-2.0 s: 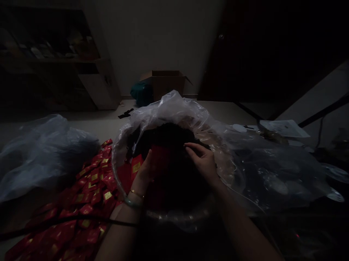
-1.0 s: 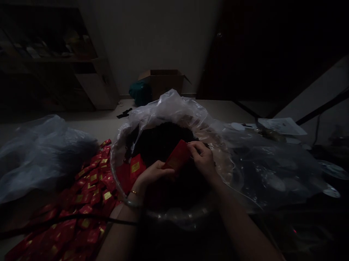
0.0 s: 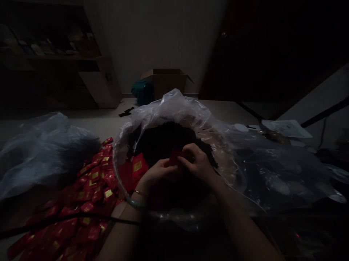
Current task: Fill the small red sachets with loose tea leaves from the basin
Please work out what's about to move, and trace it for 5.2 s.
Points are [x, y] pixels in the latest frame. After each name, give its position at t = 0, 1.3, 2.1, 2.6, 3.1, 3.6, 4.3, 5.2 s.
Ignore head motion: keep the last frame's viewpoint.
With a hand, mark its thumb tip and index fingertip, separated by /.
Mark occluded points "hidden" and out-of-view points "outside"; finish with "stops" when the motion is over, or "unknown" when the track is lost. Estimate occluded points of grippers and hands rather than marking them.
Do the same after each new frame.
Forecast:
red sachet with gold label: [174, 161] [171, 174] [174, 174] [172, 173] [166, 168] [167, 167] [171, 169] [171, 172]
small dark scoop with shiny edge: hidden hidden hidden hidden [197, 156] [195, 146] [177, 158] [175, 155]
left hand: [180, 167]/[180, 164] [173, 159]/[173, 161] [174, 159]/[175, 161] [176, 160]/[177, 160] [171, 155]/[170, 157] [176, 161]/[173, 157] [179, 165]/[177, 161] [180, 167]/[178, 163]
right hand: [180, 157]/[180, 153] [174, 159]/[175, 159] [176, 158]/[178, 160] [172, 158]/[177, 162] [198, 163]/[199, 156] [196, 153]/[194, 145] [183, 164]/[177, 156] [183, 161]/[177, 155]

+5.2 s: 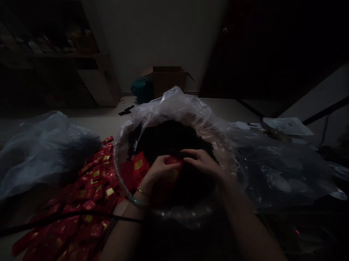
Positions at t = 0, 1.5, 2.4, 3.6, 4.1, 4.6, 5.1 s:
red sachet with gold label: [172, 170] [171, 169] [171, 170] [171, 169] [175, 168] [171, 151] hidden
left hand: [182, 165]/[179, 161] [171, 152]/[182, 161] [170, 153]/[181, 160] [173, 153]/[170, 161] [171, 153]/[171, 159] [166, 151]/[168, 147] [144, 157]/[140, 155]
right hand: [184, 159]/[178, 153] [185, 158]/[179, 152] [185, 158]/[179, 152] [177, 156]/[178, 158] stops

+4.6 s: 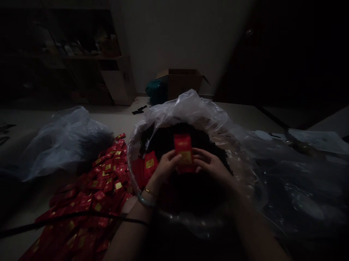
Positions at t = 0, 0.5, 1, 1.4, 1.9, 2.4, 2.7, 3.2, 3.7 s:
red sachet with gold label: [149, 163] [149, 163] [153, 162] [154, 152] [176, 153] [189, 156] [191, 157] [191, 159] [198, 161]
left hand: [180, 152]/[181, 149] [156, 156]/[151, 154] [153, 160]/[151, 166] [153, 147]/[152, 150] [177, 158]/[177, 156] [178, 161]/[182, 162] [183, 161]/[184, 165] [178, 161]/[181, 159] [183, 161]/[184, 162]
right hand: [192, 161]/[190, 150] [192, 158]/[189, 154] [194, 159]/[190, 155] [192, 160]/[188, 156] [186, 161]/[186, 148] [192, 160]/[190, 155] [197, 157]/[200, 163] [193, 164]/[193, 161] [190, 165]/[186, 163]

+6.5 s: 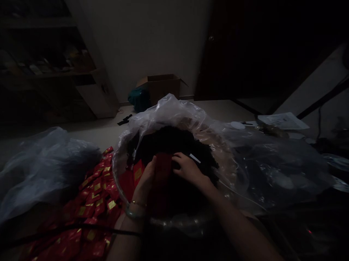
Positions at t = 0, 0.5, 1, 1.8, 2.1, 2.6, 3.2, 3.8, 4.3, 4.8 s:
red sachet with gold label: hidden [169, 170] [171, 169] [161, 168] [164, 168] [170, 169] [169, 174] [169, 183] [173, 181] [170, 172]
right hand: [175, 169]/[168, 161] [185, 162]/[178, 155] [181, 165]/[174, 159] [184, 186]/[170, 169] [182, 175]/[176, 173] [178, 155]/[178, 154] [168, 173]/[166, 159] [171, 166]/[174, 173] [174, 162]/[175, 165] [173, 164]/[172, 158]

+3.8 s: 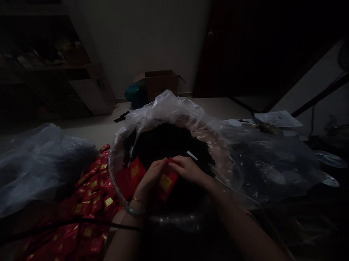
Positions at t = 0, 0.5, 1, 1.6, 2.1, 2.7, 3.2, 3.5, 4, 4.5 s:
red sachet with gold label: [166, 181] [170, 178] [167, 169] [167, 170] [166, 171] [168, 178] [164, 173] [162, 170] [163, 171] [164, 174]
small dark scoop with shiny edge: [192, 156] [192, 156] [192, 156] [192, 156] hidden hidden hidden [190, 157] [188, 156] [182, 147]
left hand: [169, 158]/[171, 167] [171, 159]/[172, 162] [163, 156]/[165, 160] [164, 156]/[166, 160] [162, 155]/[163, 159] [167, 157]/[167, 161] [166, 160]/[173, 156] [168, 162]/[170, 160] [165, 159]/[171, 157] [168, 159]/[174, 162]
right hand: [168, 163]/[171, 170] [171, 159]/[172, 162] [170, 161]/[169, 155] [170, 162]/[167, 158] [170, 158]/[172, 148] [169, 160]/[172, 161] [185, 152]/[184, 149] [192, 165]/[192, 162] [188, 163]/[189, 158] [184, 155]/[181, 148]

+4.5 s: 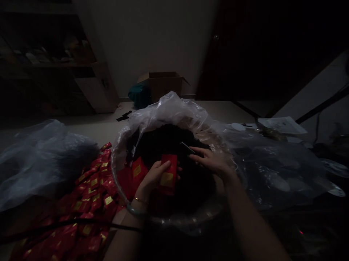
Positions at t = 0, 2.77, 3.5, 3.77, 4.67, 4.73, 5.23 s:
red sachet with gold label: [168, 175] [169, 177] [169, 178] [170, 178] [174, 177] [175, 178] [168, 172]
small dark scoop with shiny edge: [187, 149] [176, 156] [175, 157] [174, 159] hidden hidden hidden
left hand: [173, 160]/[177, 164] [166, 157]/[172, 160] [166, 158]/[171, 161] unknown
right hand: [188, 157]/[185, 149] [180, 160]/[176, 157] [179, 160]/[175, 158] [178, 161]/[174, 161] [173, 159]/[173, 161] [174, 159]/[174, 161] [177, 154]/[177, 151]

